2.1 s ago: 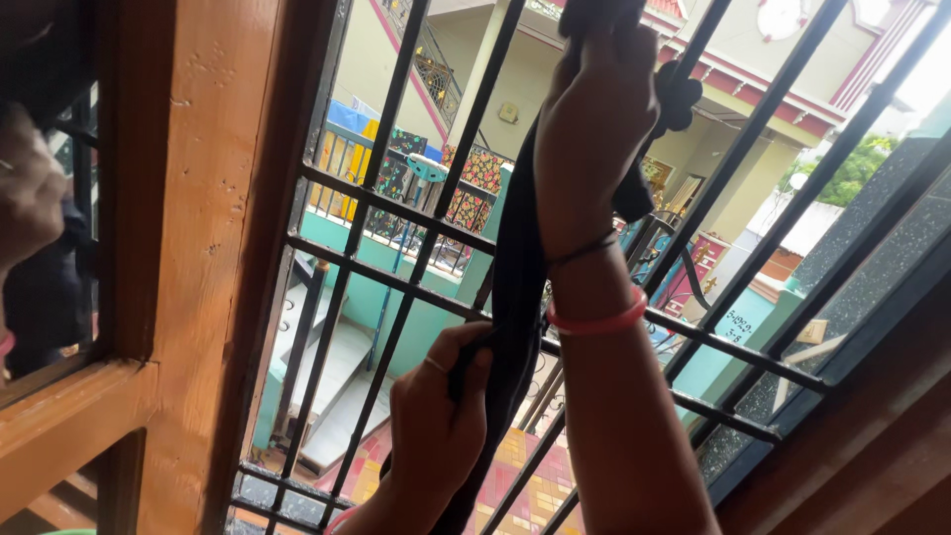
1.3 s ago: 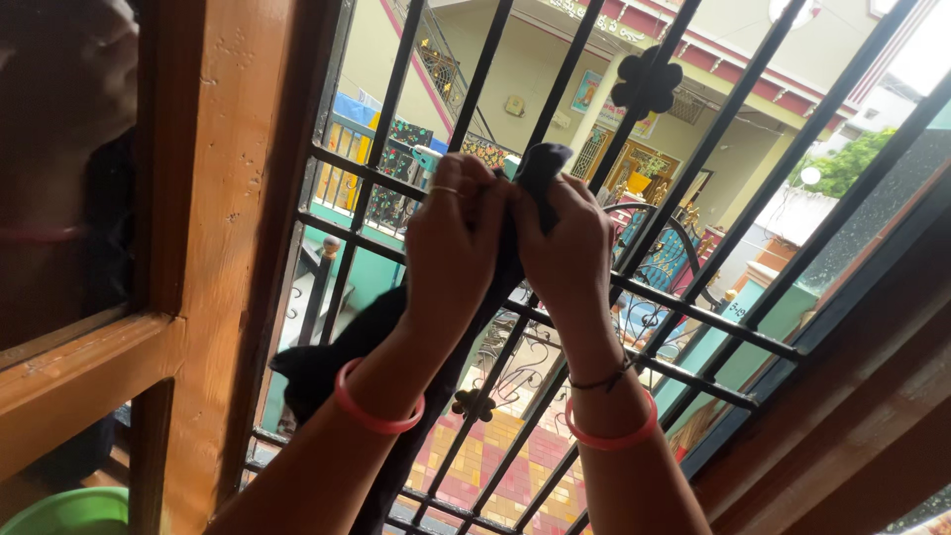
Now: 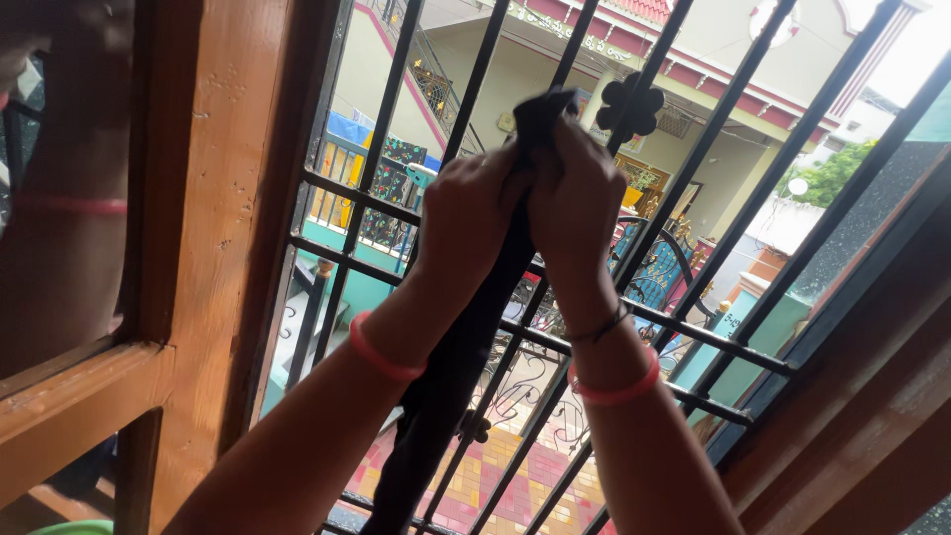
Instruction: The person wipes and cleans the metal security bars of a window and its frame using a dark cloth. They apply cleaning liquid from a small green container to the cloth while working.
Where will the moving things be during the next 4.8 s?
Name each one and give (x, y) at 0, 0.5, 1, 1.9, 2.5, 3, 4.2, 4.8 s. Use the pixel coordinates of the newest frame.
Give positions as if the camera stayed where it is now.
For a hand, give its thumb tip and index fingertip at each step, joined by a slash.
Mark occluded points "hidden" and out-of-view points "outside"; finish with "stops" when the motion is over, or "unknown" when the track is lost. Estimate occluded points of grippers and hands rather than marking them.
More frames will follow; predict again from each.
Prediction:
dark navy cloth: (475, 320) (486, 307) (495, 296) (451, 383) (398, 354) (389, 334) (430, 295) (410, 359)

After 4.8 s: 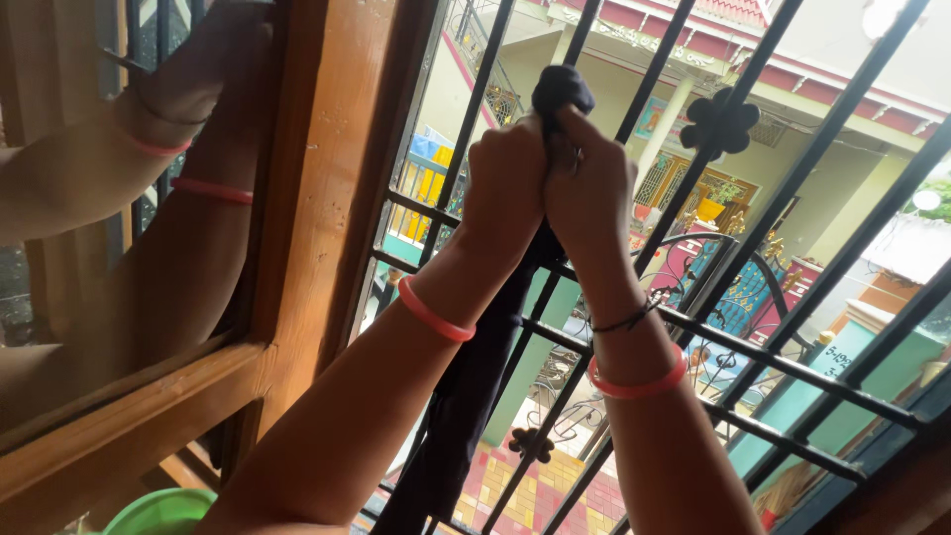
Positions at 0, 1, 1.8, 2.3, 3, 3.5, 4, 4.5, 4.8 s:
dark navy cloth: (490, 334) (427, 346) (452, 295) (457, 309) (464, 331) (508, 310) outside outside outside
left hand: (553, 135)/(539, 141) (461, 187)/(452, 179) (493, 59)/(495, 66) unknown
right hand: (562, 139)/(560, 103) (465, 183)/(485, 137) (506, 26)/outside unknown

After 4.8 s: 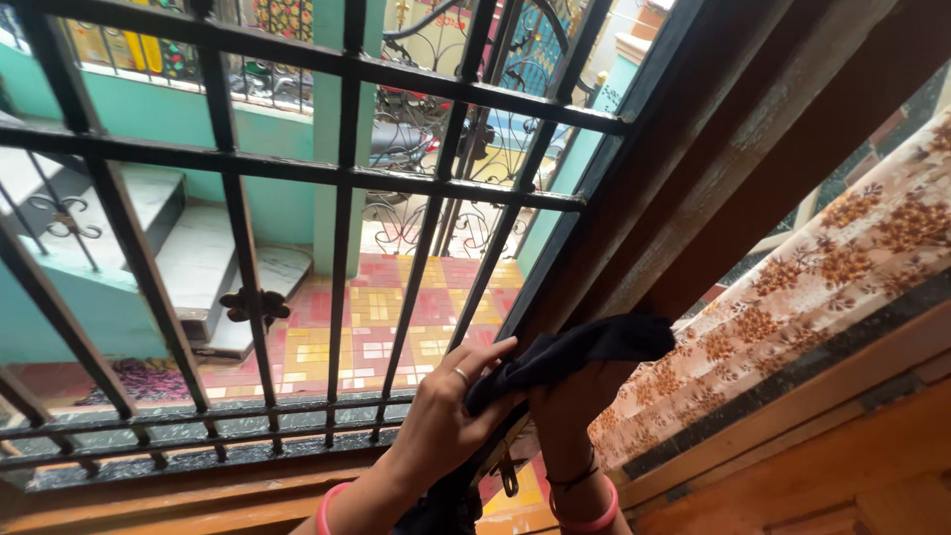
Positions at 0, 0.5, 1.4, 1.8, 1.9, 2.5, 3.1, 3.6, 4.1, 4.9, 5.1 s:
dark navy cloth: (550, 364) (510, 432) (515, 521) (536, 481) (558, 462) (516, 441) (497, 452) (535, 454) (505, 438) (556, 383) (594, 337)
left hand: (516, 399)/(512, 341) (489, 472)/(494, 404) (504, 513)/(516, 470) (488, 424)/(490, 403) (499, 411)/(501, 388) (517, 464)/(513, 430) (493, 459)/(490, 442) (517, 440)/(504, 410) (505, 444)/(503, 413) (557, 374)/(547, 350) (583, 341)/(573, 313)
right hand: (546, 348)/(587, 326) (508, 426)/(545, 404) (554, 520)/(560, 492) (629, 493)/(634, 488) (641, 494)/(653, 475) (525, 465)/(549, 439) (521, 485)/(513, 462) (576, 468)/(586, 457) (513, 464)/(531, 435) (567, 396)/(594, 366) (591, 362)/(625, 324)

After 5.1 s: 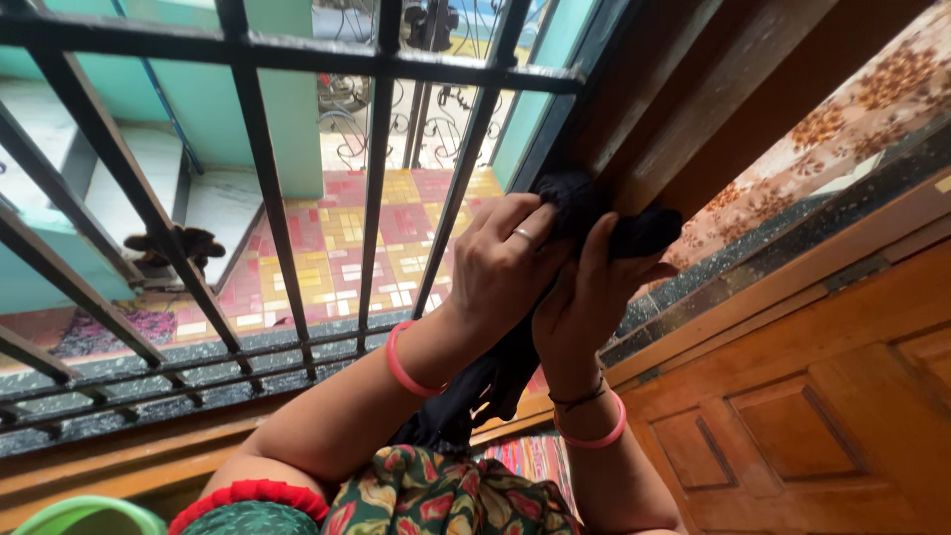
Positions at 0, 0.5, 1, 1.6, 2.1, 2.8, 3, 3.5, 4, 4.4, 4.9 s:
dark navy cloth: (572, 238) (545, 269) (505, 318) (475, 336) (490, 322) (561, 247) (558, 253) (509, 308) (477, 346) (470, 359) (474, 440)
left hand: (560, 243)/(549, 213) (532, 284)/(521, 257) (495, 328)/(493, 305) (474, 343)/(472, 324) (495, 323)/(489, 302) (548, 246)/(543, 213) (538, 262)/(534, 229) (498, 316)/(498, 284) (473, 351)/(472, 326) (464, 372)/(462, 354) (466, 439)/(456, 422)
right hand: (569, 266)/(605, 221) (537, 303)/(576, 264) (495, 343)/(520, 317) (478, 366)/(489, 336) (503, 343)/(507, 302) (540, 312)/(622, 227) (528, 324)/(622, 251) (489, 368)/(556, 299) (456, 388)/(506, 333) (451, 399)/(492, 352) (505, 421)/(508, 397)

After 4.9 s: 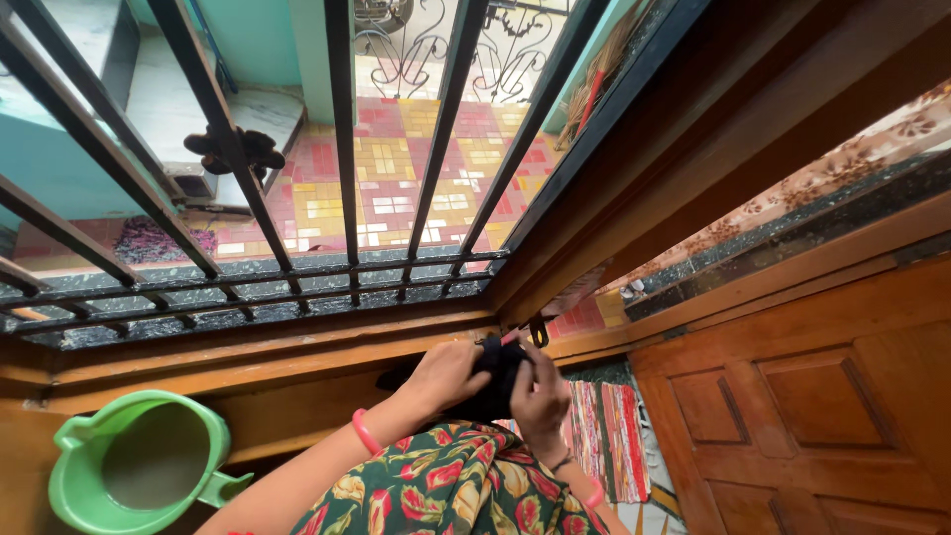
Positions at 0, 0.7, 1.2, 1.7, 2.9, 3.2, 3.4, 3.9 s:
dark navy cloth: (493, 374) (467, 353) (461, 361) (461, 358) (474, 370) (475, 388) (477, 388) (467, 387)
left hand: (486, 374)/(476, 357) (460, 361)/(444, 334) (451, 364)/(444, 329) (451, 367)/(450, 339) (445, 334)/(444, 316) (479, 363)/(482, 347) (484, 373)/(481, 351) (439, 361)/(452, 359)
right hand: (526, 360)/(531, 337) (481, 344)/(492, 319) (478, 329)/(485, 307) (479, 341)/(495, 311) (503, 365)/(525, 345) (480, 377)/(489, 350) (488, 379)/(500, 366) (516, 390)/(527, 395)

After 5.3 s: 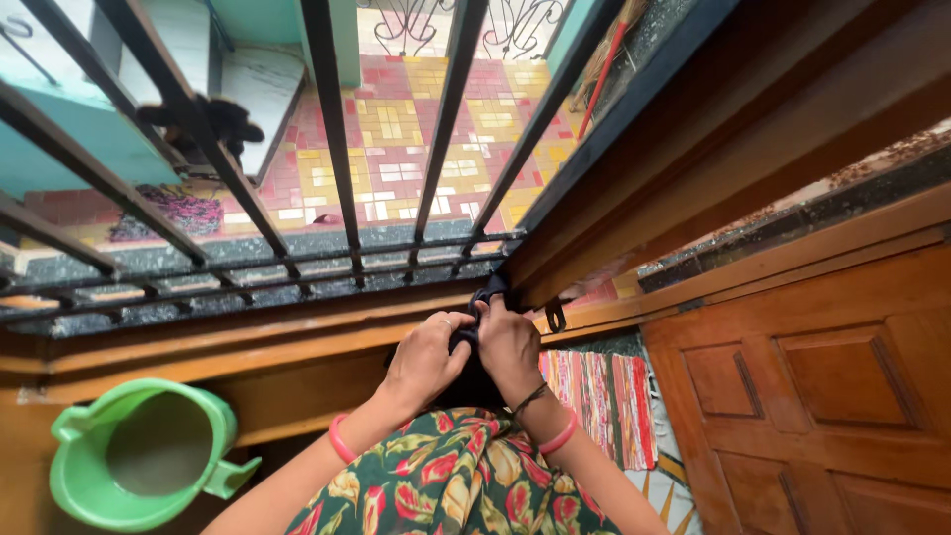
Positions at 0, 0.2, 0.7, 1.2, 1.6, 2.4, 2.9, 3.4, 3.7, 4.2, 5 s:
dark navy cloth: (471, 354) (467, 348) (466, 345) (472, 356) (497, 372) (483, 383) (475, 384) (475, 380) (469, 384) (485, 383) (461, 368)
left hand: (464, 344)/(468, 320) (459, 338)/(463, 313) (450, 342)/(458, 316) (458, 334)/(461, 313) (471, 330)/(459, 319) (493, 346)/(485, 332) (471, 388)/(465, 371) (461, 378)/(456, 364) (458, 378)/(455, 364) (447, 360)/(445, 350) (453, 346)/(449, 336)
right hand: (482, 304)/(493, 300) (472, 295)/(492, 294) (477, 302)/(496, 306) (470, 295)/(494, 306) (545, 354)/(554, 358) (498, 377)/(503, 353) (503, 330)/(505, 313) (513, 357)/(516, 329) (503, 326)/(502, 310) (539, 344)/(533, 355) (482, 310)/(488, 291)

